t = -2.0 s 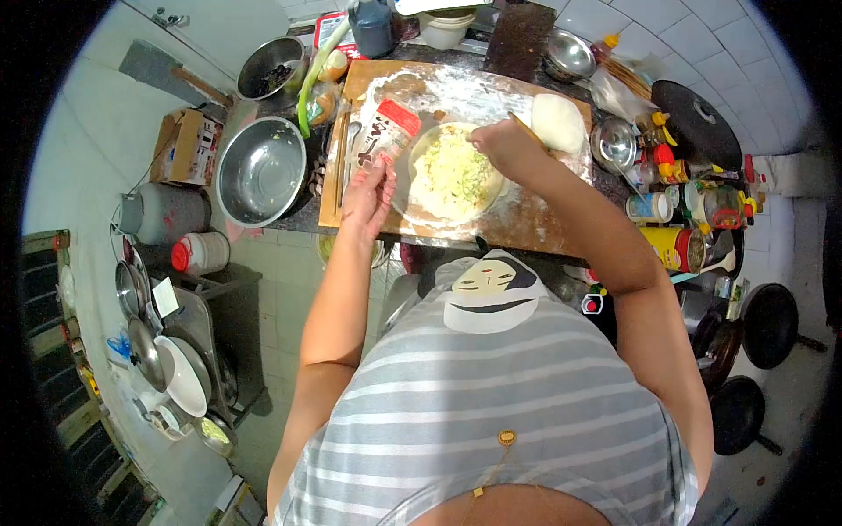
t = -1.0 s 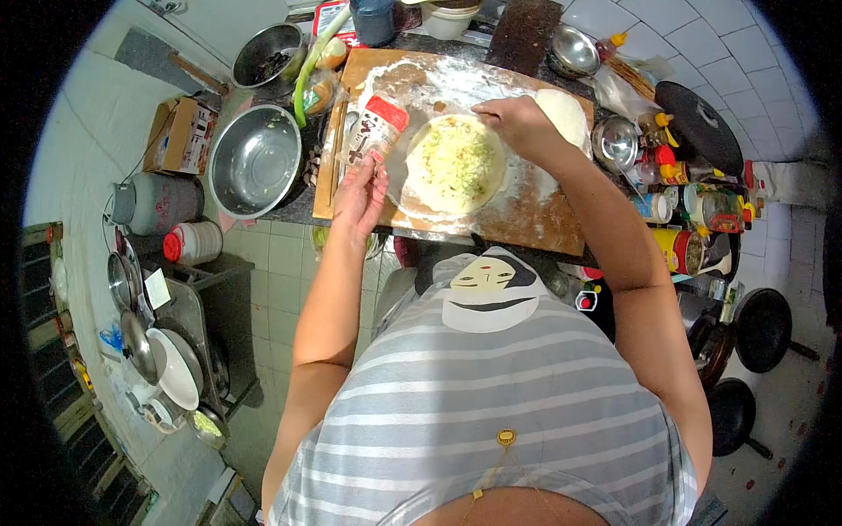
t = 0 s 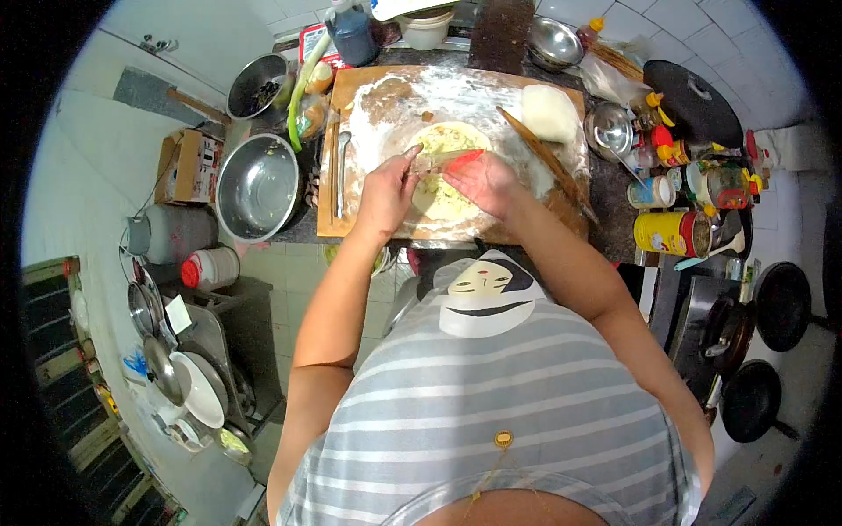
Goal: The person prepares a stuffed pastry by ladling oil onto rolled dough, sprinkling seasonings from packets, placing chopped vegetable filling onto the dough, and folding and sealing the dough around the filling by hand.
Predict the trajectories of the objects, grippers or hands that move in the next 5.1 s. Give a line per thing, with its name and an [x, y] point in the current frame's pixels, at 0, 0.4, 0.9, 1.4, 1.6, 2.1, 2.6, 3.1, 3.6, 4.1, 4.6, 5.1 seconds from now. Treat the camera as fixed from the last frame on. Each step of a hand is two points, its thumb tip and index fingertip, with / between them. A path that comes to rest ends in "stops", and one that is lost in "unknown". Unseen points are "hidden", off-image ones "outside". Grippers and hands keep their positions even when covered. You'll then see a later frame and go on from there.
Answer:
red-topped seasoning packet: [443, 162] [443, 158] [436, 160] [383, 141] [369, 148] [363, 150] [367, 149] [386, 146] [444, 163] [414, 144] [366, 145] [380, 72]
left hand: [417, 175]/[419, 146] [417, 173]/[419, 142] [407, 174]/[406, 149] [375, 169]/[381, 166] [363, 175]/[368, 170] [357, 179]/[361, 171] [357, 179]/[364, 172] [369, 174]/[377, 170] [411, 174]/[420, 144] [388, 166]/[395, 164] [358, 169]/[368, 164] [370, 95]/[378, 89]
right hand: [477, 150]/[452, 153] [478, 149]/[453, 154] [474, 148]/[452, 158] [467, 159]/[463, 155] [473, 155]/[467, 151] [449, 147]/[440, 143] [448, 165]/[443, 157] [463, 167]/[456, 160] [467, 168]/[454, 167] [459, 170]/[456, 166] [457, 156]/[451, 151] [456, 128]/[457, 122]

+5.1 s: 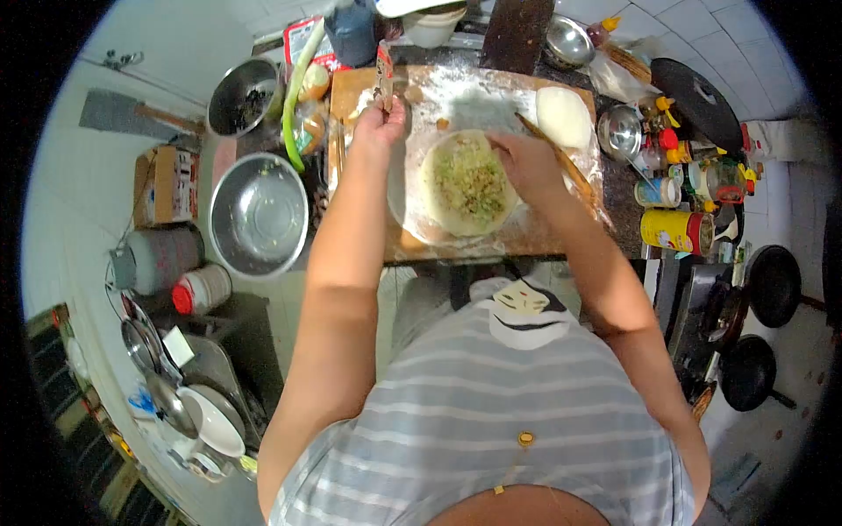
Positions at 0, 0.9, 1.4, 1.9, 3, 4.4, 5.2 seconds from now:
red-topped seasoning packet: [384, 74] [391, 44] stops
left hand: [377, 101]/[385, 94] [383, 206]/[378, 190] [483, 310]/[473, 292] [472, 380]/[459, 363] [383, 353]/[378, 333] [401, 321]/[394, 301] [487, 270]/[479, 254]
right hand: [497, 151]/[495, 143] [578, 179]/[574, 170] [673, 207]/[665, 203] [665, 195]/[663, 194] [493, 178]/[485, 172] [602, 145]/[588, 140] [725, 221]/[723, 227]

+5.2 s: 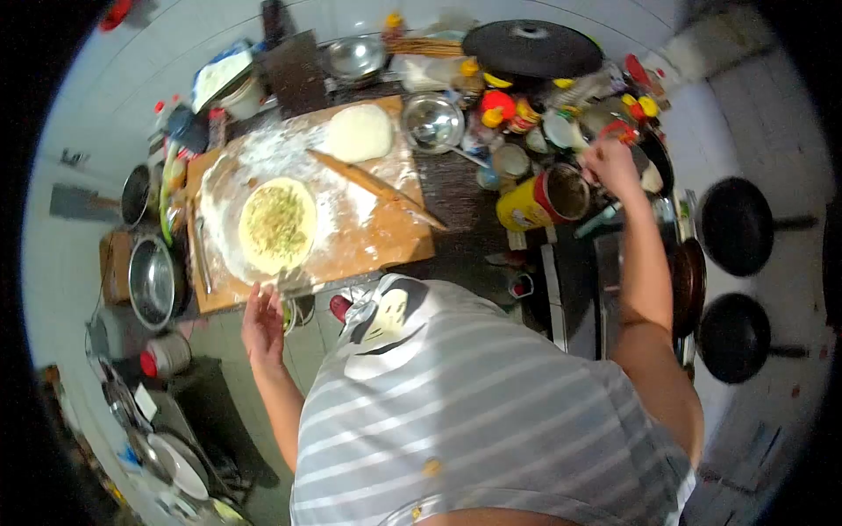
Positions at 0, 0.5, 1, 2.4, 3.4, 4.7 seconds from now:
left hand: [254, 296]/[259, 284] [245, 330]/[246, 317] [242, 328]/[244, 315] [191, 301]/[196, 291] [244, 236]/[244, 212] [230, 222]/[237, 203]
right hand: [579, 160]/[582, 170] [535, 207]/[534, 206] [563, 201]/[560, 200] [251, 210]/[247, 206] [277, 224]/[267, 195] [289, 214]/[285, 195]

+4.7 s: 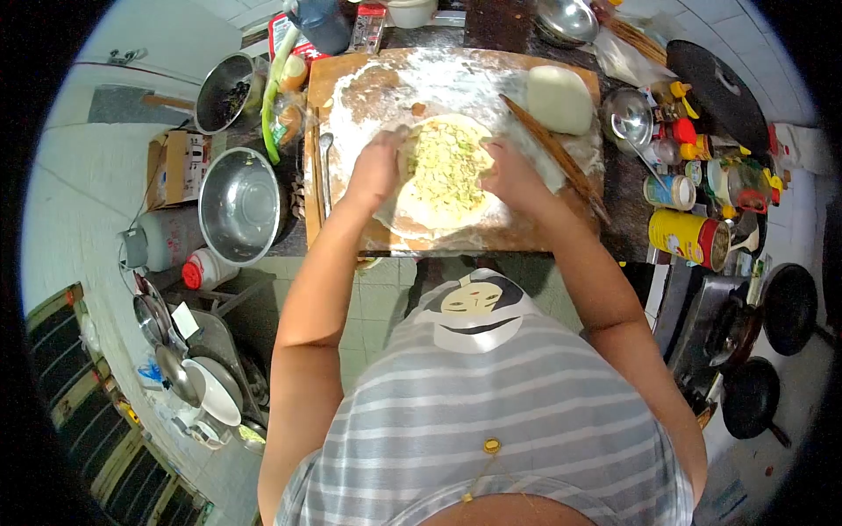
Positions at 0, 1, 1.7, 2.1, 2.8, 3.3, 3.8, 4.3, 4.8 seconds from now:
left hand: [398, 157]/[411, 136] [432, 190]/[434, 157] [430, 181]/[445, 142] [423, 184]/[439, 159] [364, 209]/[369, 189] [405, 175]/[408, 162] [397, 178]/[404, 161] [389, 184]/[394, 171] [373, 179]/[379, 162]
right hand: [486, 172]/[482, 145] [463, 185]/[467, 152] [471, 161]/[460, 151] outside [448, 23]/[449, 26] [450, 157]/[447, 148] [443, 143]/[442, 139] [458, 170]/[450, 163] [427, 63]/[430, 64]

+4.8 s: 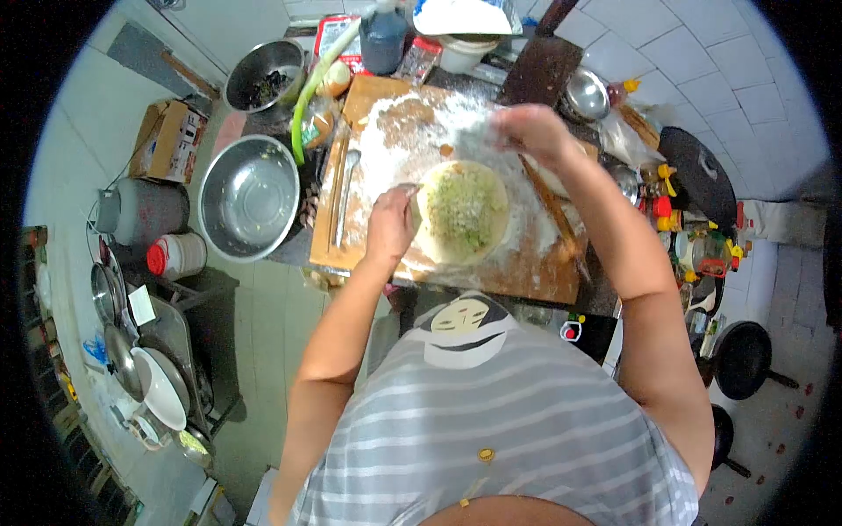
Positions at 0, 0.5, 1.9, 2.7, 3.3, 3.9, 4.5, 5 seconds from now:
chopped vegetable filling: [462, 210] [462, 210] [470, 212] [471, 215] [467, 213] [474, 211] [476, 211] [481, 207]
left hand: [406, 205]/[416, 191] [417, 209]/[419, 198] [452, 220]/[472, 186] [450, 203]/[477, 177] [453, 196]/[466, 182] [442, 233]/[440, 210] [448, 206]/[439, 185] [476, 217]/[471, 189]
right hand: [493, 116]/[489, 116] [509, 12]/[506, 12] [493, 231]/[492, 197] [492, 217]/[481, 193] [467, 210]/[475, 178] [499, 215]/[490, 200] [509, 175]/[503, 168] [503, 214]/[500, 202]

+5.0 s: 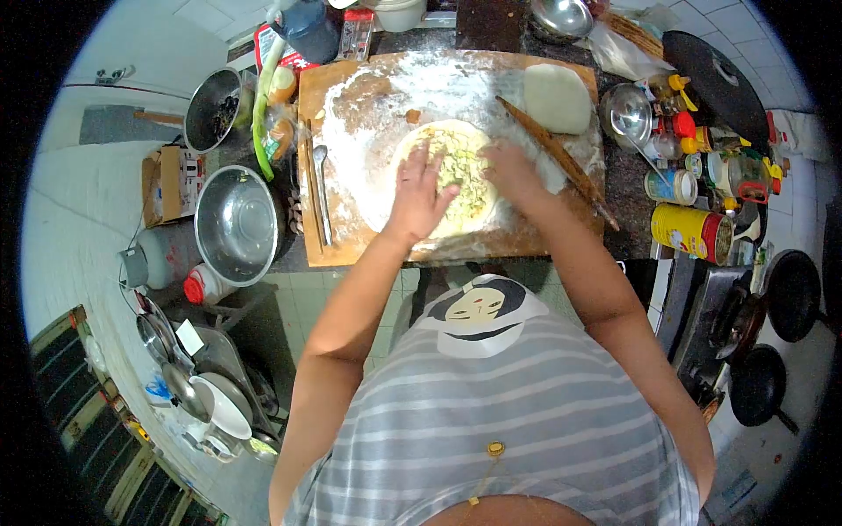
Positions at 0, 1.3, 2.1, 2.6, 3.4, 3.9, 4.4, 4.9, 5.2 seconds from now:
chopped vegetable filling: [451, 174] [440, 197] [440, 197] [440, 197] [440, 197] [440, 197] [440, 197] [440, 197] hidden
left hand: [453, 184]/[441, 153] [412, 127]/[411, 118] [420, 136]/[422, 139] [423, 185]/[423, 180] [410, 183]/[414, 155] [420, 229]/[424, 204] [441, 242]/[440, 226] [432, 198]/[431, 188] [427, 155]/[424, 145]
right hand: [491, 170]/[485, 157] [458, 124]/[464, 118] [464, 136]/[460, 136] [477, 190]/[471, 183] [447, 226]/[428, 177] [485, 230]/[482, 210] [469, 234]/[470, 224] [474, 198]/[476, 187] [461, 146]/[465, 141]

